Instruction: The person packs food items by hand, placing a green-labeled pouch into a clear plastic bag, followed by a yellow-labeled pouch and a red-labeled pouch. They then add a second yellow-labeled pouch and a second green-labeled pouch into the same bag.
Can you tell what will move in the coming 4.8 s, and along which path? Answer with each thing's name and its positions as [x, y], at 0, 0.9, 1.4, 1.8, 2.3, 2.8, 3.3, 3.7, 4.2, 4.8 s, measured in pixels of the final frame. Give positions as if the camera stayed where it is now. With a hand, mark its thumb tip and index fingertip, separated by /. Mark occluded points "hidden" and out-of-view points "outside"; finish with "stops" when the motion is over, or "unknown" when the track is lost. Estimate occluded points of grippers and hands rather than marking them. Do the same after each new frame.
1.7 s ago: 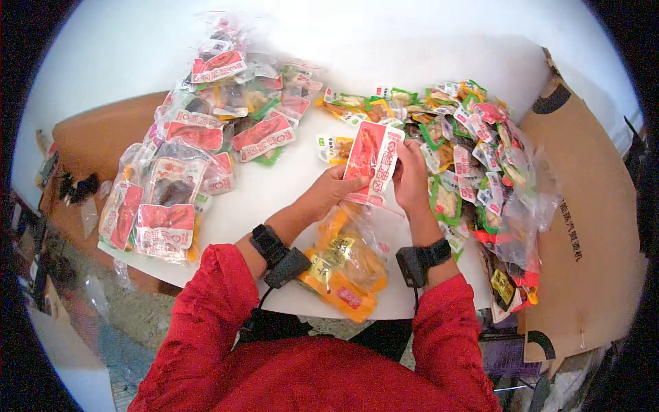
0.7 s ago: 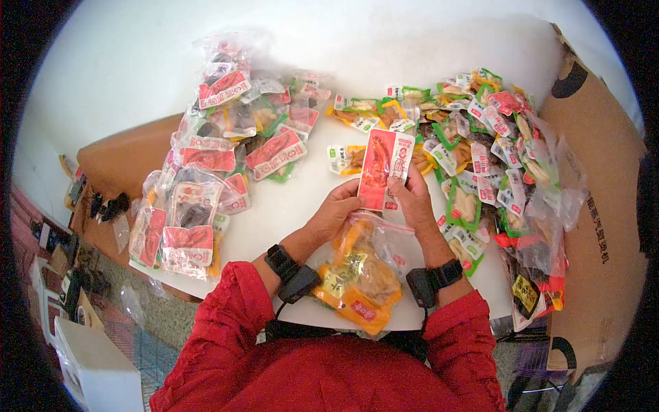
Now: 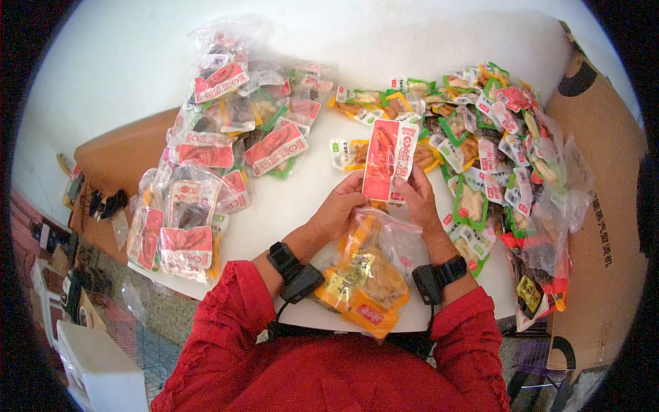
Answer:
red-labeled snack pouch: [390, 162] [383, 167] [380, 170] [379, 171] [382, 173] [382, 175] [376, 187] [384, 176] [392, 181] [405, 205]
left hand: [371, 200]/[379, 172] [369, 185]/[379, 183] [368, 182]/[379, 181] [365, 181]/[378, 184] [368, 184]/[379, 186] [371, 187]/[380, 187] [369, 183]/[376, 181] [362, 186]/[370, 176] [367, 193]/[378, 187] [380, 215]/[380, 202]
right hand: [401, 179]/[397, 161] [406, 176]/[394, 170] [405, 180]/[391, 176] [406, 176]/[398, 172] [404, 175]/[398, 177] [402, 179]/[400, 181] [399, 181]/[395, 180] [421, 166]/[413, 158] [428, 165]/[420, 162] [427, 173]/[420, 169]

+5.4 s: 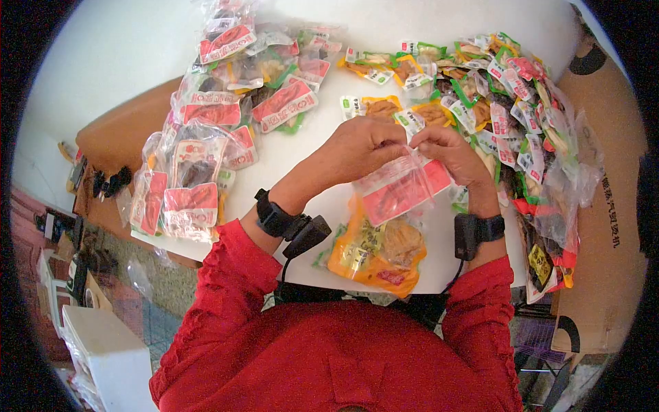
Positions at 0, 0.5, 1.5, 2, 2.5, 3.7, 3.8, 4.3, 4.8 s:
red-labeled snack pouch: [404, 190] [379, 214] [382, 235] [360, 245] [377, 221] [130, 173] [126, 180] [147, 193] [146, 169]
clear zip bag with yellow pouches: [383, 229] [377, 227] [378, 229] [372, 233] [387, 214] [148, 163] [144, 167] [164, 180] [163, 173]
left hand: [401, 153]/[395, 148] [394, 138]/[389, 137] [413, 135]/[404, 150] [400, 123]/[391, 126] [381, 151]/[361, 88] [120, 142]/[131, 139] [120, 152]/[129, 150] [153, 158]/[145, 143] [238, 209]/[236, 145]
right hand: [422, 145]/[416, 145] [399, 173]/[388, 160] [394, 178]/[392, 169] [421, 141]/[405, 119] [408, 159]/[400, 147] [391, 151]/[377, 145] [390, 153]/[377, 149] [390, 156]/[379, 153] [387, 160]/[378, 158]

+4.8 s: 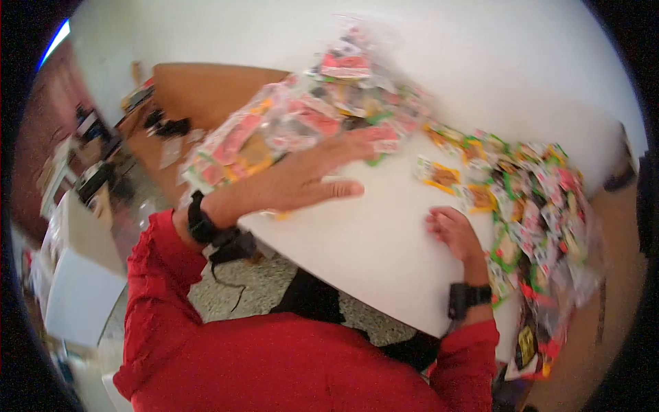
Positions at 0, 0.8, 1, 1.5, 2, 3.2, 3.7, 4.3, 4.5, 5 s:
empty clear zip bag: hidden hidden hidden hidden hidden [619, 229] [506, 246] [490, 287] [494, 291] [490, 215]
left hand: [359, 191]/[370, 149] [483, 254]/[485, 272] [481, 254]/[485, 276] [467, 220]/[478, 247] [485, 274]/[485, 282] [476, 282]/[477, 289] [481, 193]/[505, 220] [471, 264]/[487, 265] [479, 265]/[490, 266] [462, 187]/[472, 177]
right hand: [441, 215]/[432, 212] [369, 343]/[366, 342] [348, 335]/[347, 334] outside [369, 360]/[367, 355] [629, 229]/[628, 230] [529, 263]/[532, 253] [528, 287]/[513, 273] [522, 290]/[502, 282] [523, 305]/[506, 270]

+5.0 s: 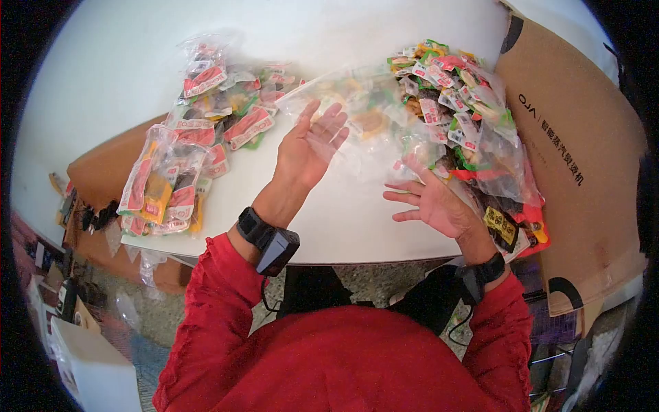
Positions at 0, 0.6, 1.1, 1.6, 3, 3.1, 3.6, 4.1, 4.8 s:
empty clear zip bag: [355, 122] [343, 157] [359, 236] [377, 219] [326, 222] [326, 223] [328, 225] [330, 225] [334, 228]
left hand: [307, 113]/[319, 101] [291, 125]/[309, 112] [354, 176]/[368, 188] [320, 213]/[318, 217] [361, 171]/[360, 167] [360, 170]/[360, 166] [364, 170]/[367, 163] [363, 184]/[369, 177] [365, 179]/[362, 175]
right hand: [438, 178]/[405, 160] [396, 210]/[388, 206] [406, 196]/[377, 198] [442, 163]/[440, 167] [374, 182]/[364, 181] [373, 180]/[363, 179] [368, 177]/[364, 180] [373, 180]/[372, 188] [383, 183]/[384, 190]

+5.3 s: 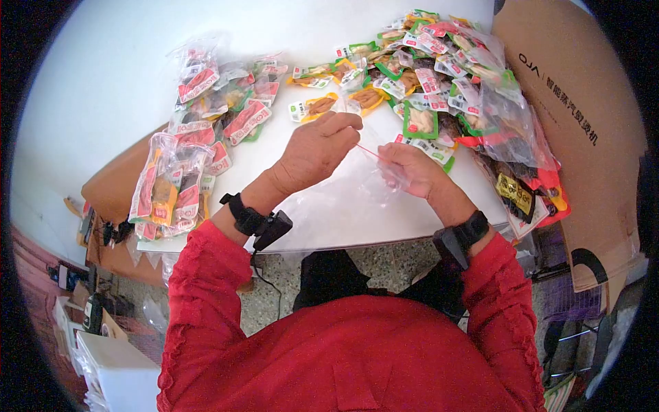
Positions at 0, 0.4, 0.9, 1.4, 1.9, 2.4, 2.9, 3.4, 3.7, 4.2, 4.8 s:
empty clear zip bag: [340, 196] [344, 220] [359, 206] [356, 205] [349, 200] [352, 193] [351, 197] [350, 201] stops
green-edged snack pouch: [420, 118] [420, 118] [401, 114] [390, 114] [358, 115] [368, 133] [369, 136] [371, 131] [375, 130] [377, 125] [377, 112]
left hand: [347, 145]/[350, 142] [357, 145]/[355, 140] [371, 130]/[369, 131] [358, 136]/[362, 132] [350, 114]/[357, 115] [364, 126]/[369, 124] [361, 125]/[366, 120] [357, 119]/[365, 122] [357, 119]/[365, 121] [372, 135]/[377, 128] [377, 136]/[378, 122]
right hand: [379, 152]/[379, 158] [379, 143]/[387, 146] [398, 132]/[408, 112] [400, 115]/[397, 102] [371, 107]/[372, 83] [373, 111]/[368, 118] [375, 110]/[371, 120] [377, 105]/[371, 114] [379, 105]/[373, 114] [386, 101]/[377, 108] [389, 97]/[378, 100]

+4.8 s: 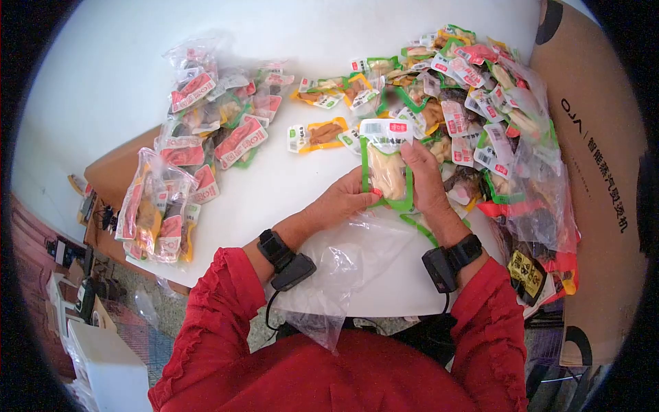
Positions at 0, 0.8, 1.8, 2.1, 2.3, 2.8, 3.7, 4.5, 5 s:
green-edged snack pouch: [387, 165] [386, 164] [377, 156] [377, 155] [377, 155] [377, 155] [377, 155] [363, 132] [384, 139]
left hand: [382, 197]/[387, 173] [380, 194]/[385, 169] [377, 186]/[380, 166] [376, 188]/[380, 168] [376, 187]/[380, 167] [376, 186]/[380, 165] [376, 188]/[379, 166] [366, 170]/[361, 149] [361, 169]/[360, 157]
right hand: [405, 146]/[391, 145] [406, 147]/[394, 147] [400, 154]/[390, 149] [403, 154]/[395, 149] [404, 154]/[396, 149] [404, 154]/[396, 149] [403, 155]/[398, 148] [380, 167]/[384, 142] [396, 153]/[385, 149]

